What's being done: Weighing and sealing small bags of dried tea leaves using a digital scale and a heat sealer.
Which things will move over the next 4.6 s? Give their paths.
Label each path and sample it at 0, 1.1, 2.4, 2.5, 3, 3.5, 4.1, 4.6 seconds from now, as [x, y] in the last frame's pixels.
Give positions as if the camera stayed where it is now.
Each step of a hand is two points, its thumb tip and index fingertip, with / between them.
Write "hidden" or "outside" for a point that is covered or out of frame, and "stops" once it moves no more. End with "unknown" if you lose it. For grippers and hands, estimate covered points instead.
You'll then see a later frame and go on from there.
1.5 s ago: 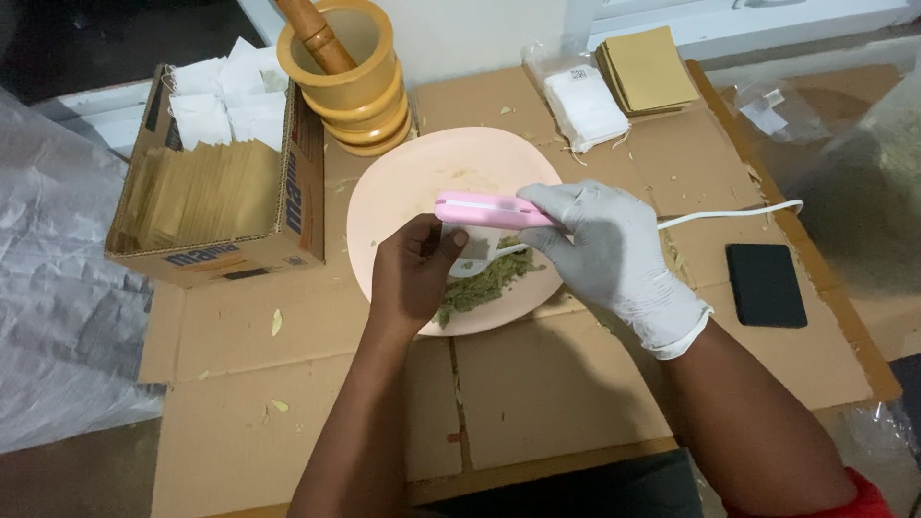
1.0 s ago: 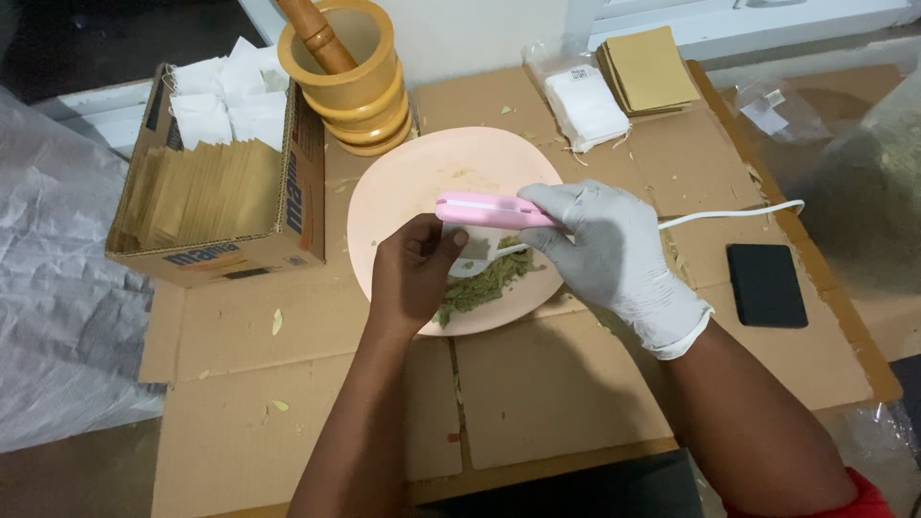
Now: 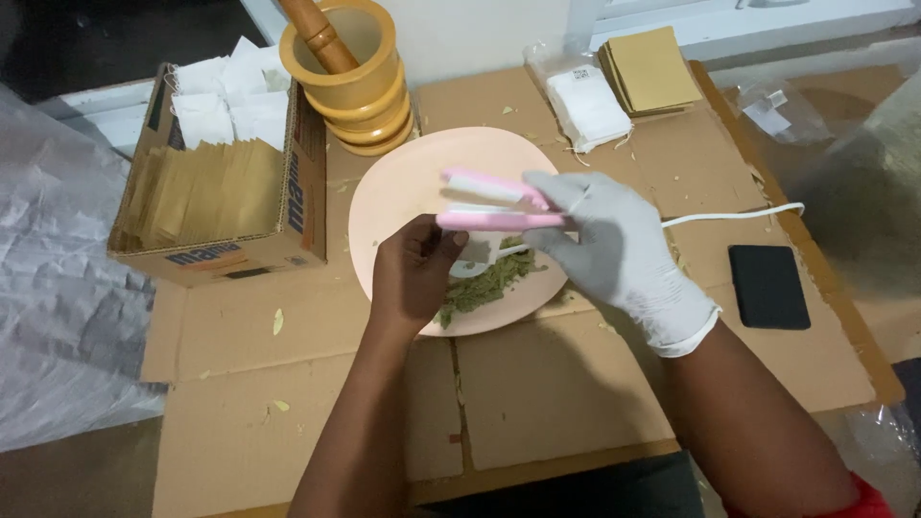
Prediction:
pink heat sealer: [538, 210] [702, 180] stops
small white tea bag: [478, 245] [467, 237] [398, 323] stops
left hand: [453, 231]/[457, 235] [458, 237]/[460, 234] [384, 329]/[373, 318] [376, 329]/[373, 320] [375, 325]/[376, 323] [373, 329]/[372, 324] [381, 256]/[378, 245] [382, 195]/[387, 186]
right hand: [529, 232]/[523, 189] [684, 194]/[695, 171] [479, 268]/[465, 243] [480, 268]/[466, 243] [481, 266]/[467, 241] [484, 264]/[470, 240] [501, 242]/[493, 220] [552, 215]/[549, 187]

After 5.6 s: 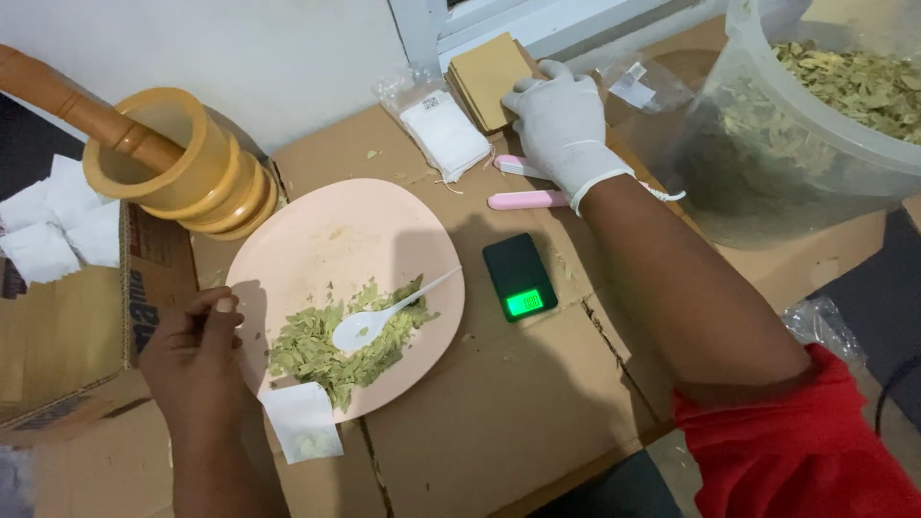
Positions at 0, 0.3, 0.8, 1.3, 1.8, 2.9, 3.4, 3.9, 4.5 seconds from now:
brown paper envelope: [494, 78] [495, 74] [497, 75] [348, 203] [261, 311] [281, 311] [290, 314] [294, 312] [283, 314]
left hand: [226, 307]/[232, 298] [227, 305]/[233, 298] [223, 306]/[226, 296] [226, 312]/[209, 291] [256, 318]/[194, 282] [246, 316]/[193, 280] [317, 318]/[268, 277] [317, 305]/[275, 267] [268, 306]/[267, 283]
right hand: [524, 120]/[515, 114] [551, 126]/[521, 116] [518, 117]/[511, 115] [407, 194]/[410, 174] [316, 287]/[312, 275] [358, 279]/[346, 255] [346, 293]/[341, 257] [334, 290]/[359, 284] [334, 302]/[334, 280]

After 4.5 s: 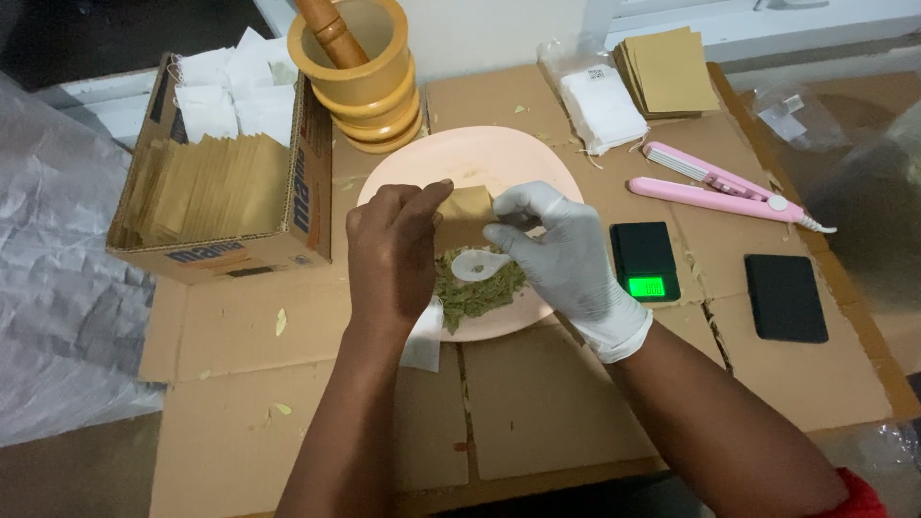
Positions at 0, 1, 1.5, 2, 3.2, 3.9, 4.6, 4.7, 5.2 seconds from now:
brown paper envelope: [458, 216] [461, 214] [459, 207] [463, 208] [464, 241] [452, 248] [419, 245] [410, 243] [392, 238]
left hand: [431, 209]/[446, 185] [437, 212]/[456, 195] [428, 207]/[422, 180] [410, 208]/[409, 177] [437, 276]/[468, 199] [447, 284]/[465, 193] [415, 281]/[436, 191] [414, 277]/[424, 185] [402, 269]/[403, 185]
right hand: [484, 226]/[493, 205] [472, 230]/[478, 200] [490, 216]/[489, 203] [487, 217]/[482, 195] [488, 230]/[468, 198] [486, 231]/[475, 236] [505, 222]/[495, 190] [477, 196]/[473, 187] [414, 321]/[422, 303]

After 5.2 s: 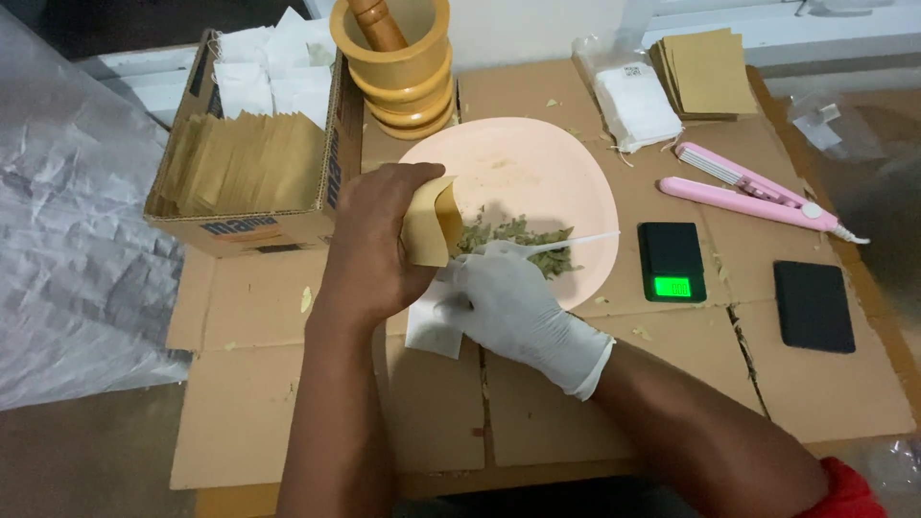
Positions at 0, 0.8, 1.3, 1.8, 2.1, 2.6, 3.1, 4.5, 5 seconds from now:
small white tea bag: [435, 321] [534, 207] [540, 206] [540, 207] [541, 206] [546, 202] [547, 202] [536, 219] [541, 218]
brown paper envelope: [429, 222] [452, 216] [468, 222] [470, 221] [473, 221] [481, 220] [480, 218] [487, 226] [492, 228]
left hand: [435, 253]/[444, 169] [443, 256]/[452, 170] [455, 260]/[470, 179] [470, 266]/[470, 173] [469, 269]/[469, 175] [474, 267]/[474, 172] [472, 256]/[473, 168] [474, 272]/[481, 174] [475, 273]/[489, 176]
right hand: [440, 306]/[447, 289] [541, 192]/[539, 195] [539, 194]/[539, 198] [541, 195]/[539, 197] [506, 211]/[525, 201] [521, 205]/[544, 202] [529, 207]/[549, 209] [512, 219]/[530, 213] [516, 221]/[536, 215]

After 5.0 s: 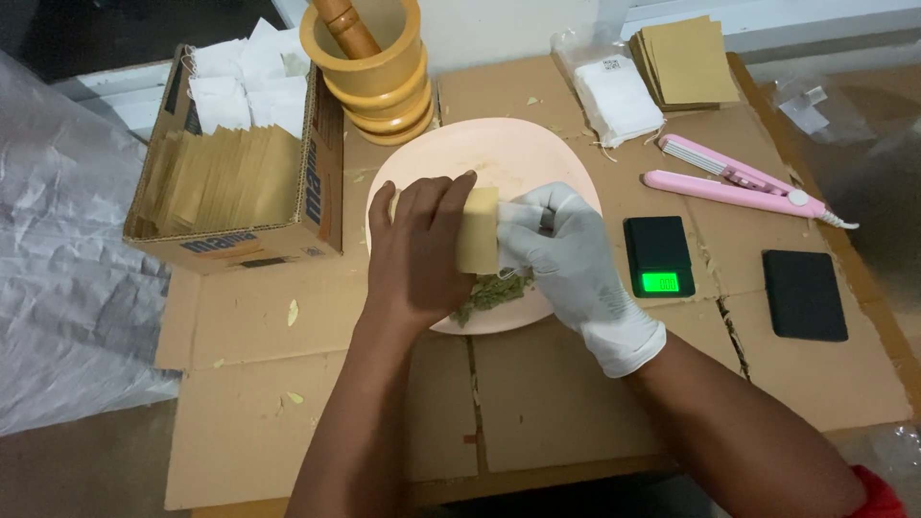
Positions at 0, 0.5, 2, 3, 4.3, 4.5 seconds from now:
small white tea bag: [512, 222] [514, 222] [525, 238] [486, 241] hidden hidden
brown paper envelope: [475, 230] [475, 231] [494, 251] [458, 241] [481, 268] [484, 271]
left hand: [461, 276]/[468, 178] [470, 279]/[470, 176] [487, 297]/[503, 201] [458, 275]/[475, 184] [468, 305]/[505, 225] [474, 308]/[508, 235]
right hand: [497, 222]/[517, 215] [505, 222]/[515, 212] [493, 254]/[485, 233] [504, 245]/[487, 211] [498, 273]/[499, 272] [497, 272]/[495, 263]

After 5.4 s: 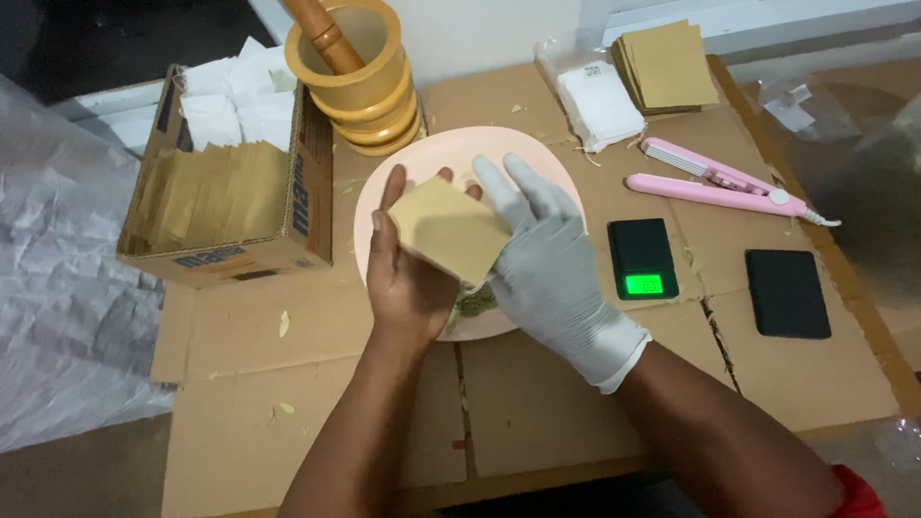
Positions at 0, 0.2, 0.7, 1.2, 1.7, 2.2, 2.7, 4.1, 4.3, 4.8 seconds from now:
brown paper envelope: [448, 230] [429, 242] [429, 241] [427, 241] [426, 242] [428, 242] [429, 241] [411, 235] [418, 237] [418, 239]
left hand: [376, 216]/[399, 170] [394, 216]/[388, 175] [395, 212]/[396, 181] [368, 208]/[401, 179] [367, 211]/[401, 182] [372, 206]/[406, 185] [372, 205]/[407, 183] [352, 205]/[385, 182] [357, 205]/[390, 184] [360, 206]/[393, 187]
right hand: [491, 265]/[470, 227] [474, 284]/[447, 235] [473, 295]/[456, 221] [459, 293]/[471, 272] [458, 293]/[465, 273] [460, 279]/[446, 226] [462, 275]/[450, 227] [460, 248]/[464, 251] [469, 248]/[460, 263] [454, 283]/[467, 270]

